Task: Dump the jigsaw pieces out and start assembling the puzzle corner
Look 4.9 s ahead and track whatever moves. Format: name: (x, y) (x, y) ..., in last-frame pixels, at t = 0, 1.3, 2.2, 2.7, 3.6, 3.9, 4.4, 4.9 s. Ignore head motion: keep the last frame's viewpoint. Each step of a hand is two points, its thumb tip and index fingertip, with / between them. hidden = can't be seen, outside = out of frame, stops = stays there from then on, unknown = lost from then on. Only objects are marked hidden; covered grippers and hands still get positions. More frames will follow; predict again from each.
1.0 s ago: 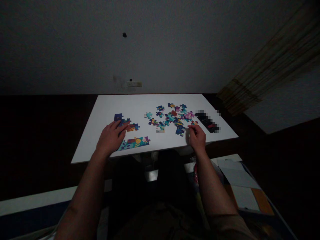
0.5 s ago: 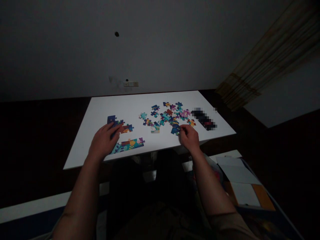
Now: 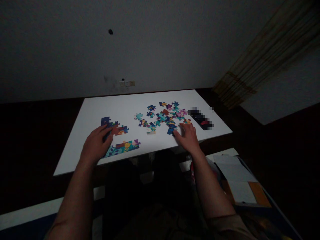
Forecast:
blue and yellow jigsaw piece: hidden hidden (166, 121) (172, 122) (116, 122) stops
left hand: (112, 136)/(113, 128) (112, 136)/(112, 128) (111, 136)/(112, 129) (110, 137)/(112, 129) (106, 138)/(108, 131) stops
right hand: (176, 131)/(179, 125) (171, 130)/(173, 123) (168, 121)/(170, 119) (172, 121)/(172, 118) (123, 124)/(112, 118) (122, 122)/(115, 121) (121, 123)/(116, 123) (121, 120)/(115, 119)

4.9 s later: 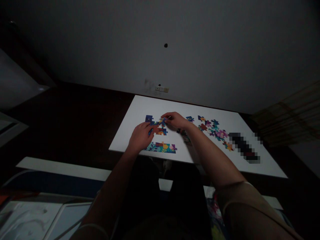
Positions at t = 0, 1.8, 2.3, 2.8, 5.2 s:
reddish-brown jigsaw piece: (203, 127) hidden (205, 125) (180, 132) (163, 137)

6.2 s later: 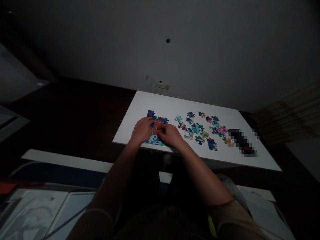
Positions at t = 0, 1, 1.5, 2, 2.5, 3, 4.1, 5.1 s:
left hand: (152, 126)/(157, 122) (157, 126)/(158, 122) (157, 127)/(157, 122) (156, 126)/(158, 122) (159, 126)/(159, 122) (159, 127)/(160, 122) (158, 125)/(159, 121) (158, 125)/(159, 121)
right hand: (160, 133)/(157, 131) (161, 142)/(158, 132) (162, 144)/(159, 138) (161, 145)/(158, 135) (163, 144)/(159, 136) (169, 151)/(164, 144) (174, 160)/(171, 158) (175, 161)/(172, 159)

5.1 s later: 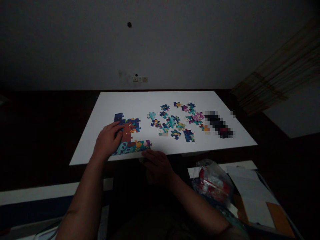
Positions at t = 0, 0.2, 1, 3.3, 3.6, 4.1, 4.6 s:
right hand: (148, 169)/(145, 167) (152, 170)/(146, 167) (166, 145)/(164, 138) (218, 103)/(211, 101) (197, 123)/(193, 120) (189, 134)/(187, 130) (202, 122)/(198, 114)

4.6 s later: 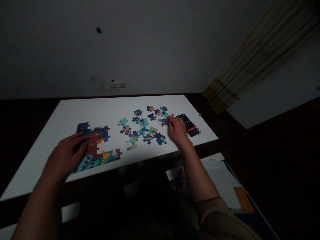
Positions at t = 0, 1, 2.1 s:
pink jigsaw piece: (170, 120) hidden (173, 139)
right hand: (170, 125)/(166, 118) (165, 140)/(163, 133) unknown

